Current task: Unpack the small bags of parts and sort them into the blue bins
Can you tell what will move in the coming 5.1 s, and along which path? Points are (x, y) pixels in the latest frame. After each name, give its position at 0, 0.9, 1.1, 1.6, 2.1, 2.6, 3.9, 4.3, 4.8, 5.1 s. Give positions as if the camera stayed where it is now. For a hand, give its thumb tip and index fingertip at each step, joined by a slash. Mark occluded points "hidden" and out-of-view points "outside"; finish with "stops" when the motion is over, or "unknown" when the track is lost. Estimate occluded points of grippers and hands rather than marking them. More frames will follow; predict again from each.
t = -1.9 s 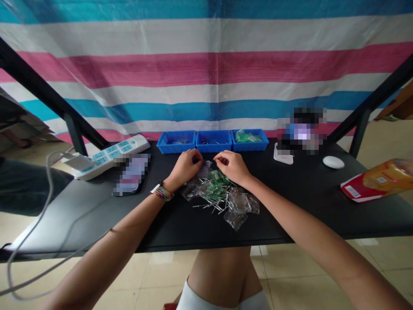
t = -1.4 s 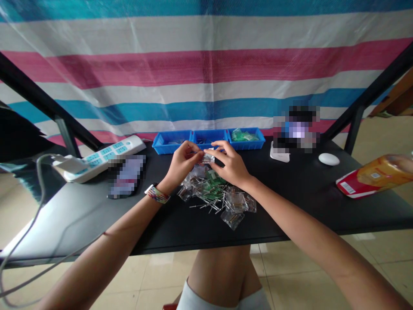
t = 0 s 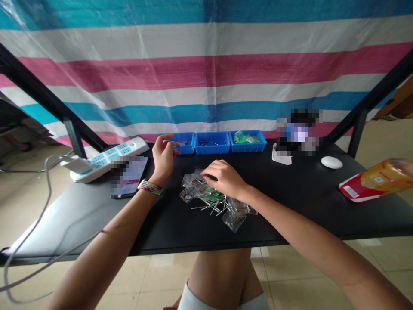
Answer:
small clear bag of parts: (201, 176) (214, 156) (210, 155) (209, 160) (182, 139) (182, 144) hidden hidden hidden hidden
small bag of green parts: hidden hidden hidden hidden (220, 174) (220, 172) (210, 156) (210, 152) (242, 131) (247, 136)
left hand: (175, 142)/(174, 137) (208, 161)/(212, 159) (207, 155)/(207, 158) (202, 157)/(211, 148) (182, 141)/(180, 138) (179, 144)/(175, 139) (198, 152)/(202, 140) (206, 156)/(207, 156) (202, 152)/(202, 151) (202, 156)/(203, 158)
right hand: (204, 177)/(201, 179) (217, 150)/(217, 153) (218, 152)/(213, 151) (213, 156)/(215, 155) (217, 167)/(214, 165) (219, 168)/(219, 169) (214, 155)/(217, 158) (216, 151)/(215, 147) (237, 135)/(240, 138) (225, 149)/(224, 150)

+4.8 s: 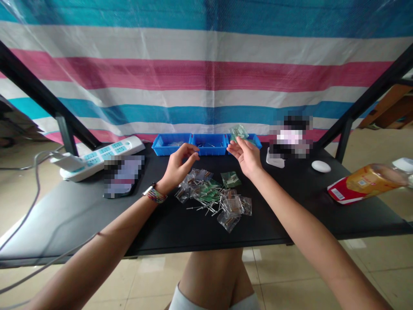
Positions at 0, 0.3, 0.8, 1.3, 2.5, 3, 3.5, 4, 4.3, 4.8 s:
small bag of green parts: (230, 179) (230, 179) (231, 175) (218, 168) (206, 154) (212, 148) (244, 139) stops
thin metal rivet: hidden hidden hidden hidden hidden hidden hidden hidden (216, 179) (213, 165)
left hand: (199, 153)/(199, 152) (199, 157)/(200, 159) (202, 162)/(203, 165) (212, 170)/(216, 162) (204, 157)/(202, 160) (204, 158)/(205, 169) (205, 164)/(205, 171) (208, 173)/(213, 174) (208, 173)/(211, 176) (212, 172)/(212, 169)
right hand: (233, 137)/(236, 141) (222, 151)/(220, 152) (228, 179)/(232, 174) (211, 162)/(211, 156) (214, 156)/(217, 158) (216, 155)/(219, 156) (242, 137)/(245, 139) (220, 157)/(221, 155) (221, 181)/(218, 181) (212, 159)/(215, 161)

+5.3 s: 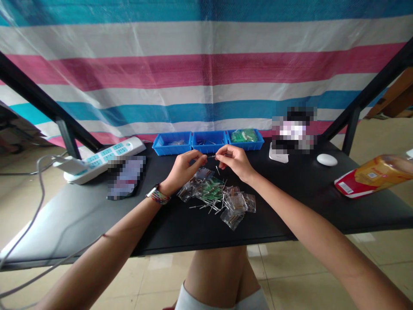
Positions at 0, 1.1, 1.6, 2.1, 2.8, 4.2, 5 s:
thin metal rivet: (211, 156) (222, 143) hidden hidden hidden hidden hidden
thin metal rivet: hidden hidden (215, 169) (213, 156) (208, 158) hidden hidden
small clear bag of parts: hidden hidden hidden hidden (205, 173) (205, 173) (209, 164)
left hand: (207, 157)/(205, 164) (200, 151)/(201, 162) (205, 164)/(207, 168) (211, 164)/(210, 164) (205, 156)/(202, 165) (202, 160)/(203, 163) (206, 163)/(209, 157)
right hand: (214, 156)/(217, 156) (229, 145)/(223, 144) (218, 168)/(216, 169) (215, 153)/(215, 153) (212, 156)/(214, 158) (217, 163)/(211, 162) (210, 162)/(208, 157)

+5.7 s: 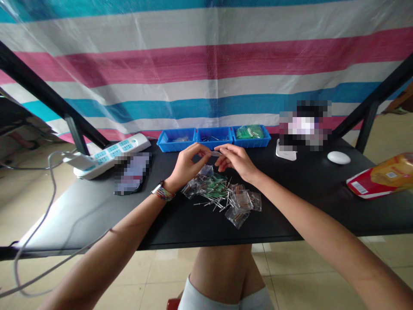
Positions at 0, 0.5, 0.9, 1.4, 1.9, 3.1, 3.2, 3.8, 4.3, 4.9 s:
small clear bag of parts: (214, 154) (182, 136) stops
thin metal rivet: hidden hidden (214, 168) (213, 158) (214, 155) (213, 156) (213, 157) (218, 143) hidden hidden
small clear bag of parts: (206, 171) (206, 171) (206, 171) (206, 171) (206, 171) (206, 171) (206, 171) (206, 171) (201, 170) (211, 155)
left hand: (212, 155)/(211, 156) (180, 134)/(177, 136) (184, 140)/(182, 141) (214, 160)/(212, 159) (211, 155)/(209, 151) (210, 152)/(204, 161) (209, 150)/(204, 162) (202, 145)/(201, 159) (201, 145)/(201, 158) (211, 158)/(215, 154)
right hand: (218, 148)/(214, 151) (218, 167)/(209, 172) (217, 167)/(215, 169) (215, 159)/(214, 161) (216, 155)/(219, 155) (218, 158)/(222, 157) (219, 158)/(222, 157) (222, 149)/(220, 147) (208, 171)/(204, 174) (217, 149)/(218, 152)

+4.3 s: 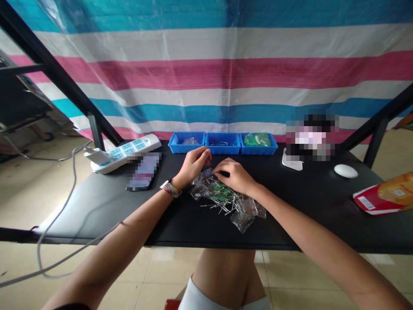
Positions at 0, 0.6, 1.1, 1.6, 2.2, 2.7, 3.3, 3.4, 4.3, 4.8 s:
small clear bag of parts: (210, 173) (221, 159) (221, 161) (207, 140) (192, 141) (192, 141) (192, 141) (192, 141) hidden hidden
small clear bag of parts: hidden hidden (214, 173) (214, 173) (212, 174) (221, 163) (222, 158) (221, 161) (191, 139) (191, 142)
left hand: (212, 149)/(210, 161) (220, 162)/(224, 158) (214, 156)/(221, 152) (206, 146)/(208, 145) (196, 146)/(196, 136) (215, 161)/(225, 152) (219, 159)/(221, 159) (220, 160)/(222, 156) (191, 137)/(187, 133) (199, 147)/(200, 138)
right hand: (216, 174)/(212, 177) (227, 154)/(226, 157) (224, 158)/(226, 159) (226, 158)/(224, 161) (218, 178)/(212, 174) (223, 158)/(223, 161) (223, 161)/(223, 158) (222, 162)/(222, 161) (232, 180)/(226, 182) (230, 180)/(227, 183)

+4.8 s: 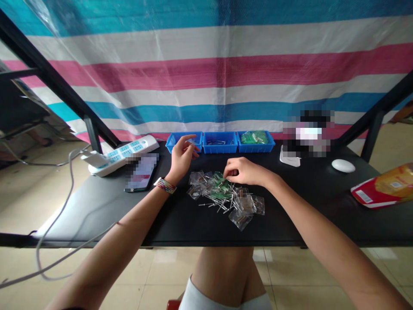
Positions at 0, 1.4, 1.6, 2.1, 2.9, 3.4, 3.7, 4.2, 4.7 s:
thin metal rivet: (225, 178) (218, 157) (218, 157) (219, 158) (228, 144) hidden hidden hidden hidden
thin metal rivet: hidden hidden hidden hidden hidden (224, 176) (221, 165) (220, 159) (221, 157)
left hand: (196, 146)/(197, 138) (214, 156)/(209, 162) (214, 155)/(208, 162) (216, 159)/(213, 163) (215, 155)/(213, 165) (214, 157)/(212, 167) (218, 163)/(218, 162) (217, 160)/(215, 164) (218, 161)/(216, 160)
right hand: (228, 178)/(225, 182) (223, 159)/(226, 157) (222, 159)/(226, 159) (222, 157)/(226, 161) (233, 147)/(230, 146) (231, 180)/(225, 177) (225, 170)/(225, 163) (222, 162)/(226, 157) (223, 155)/(227, 160)

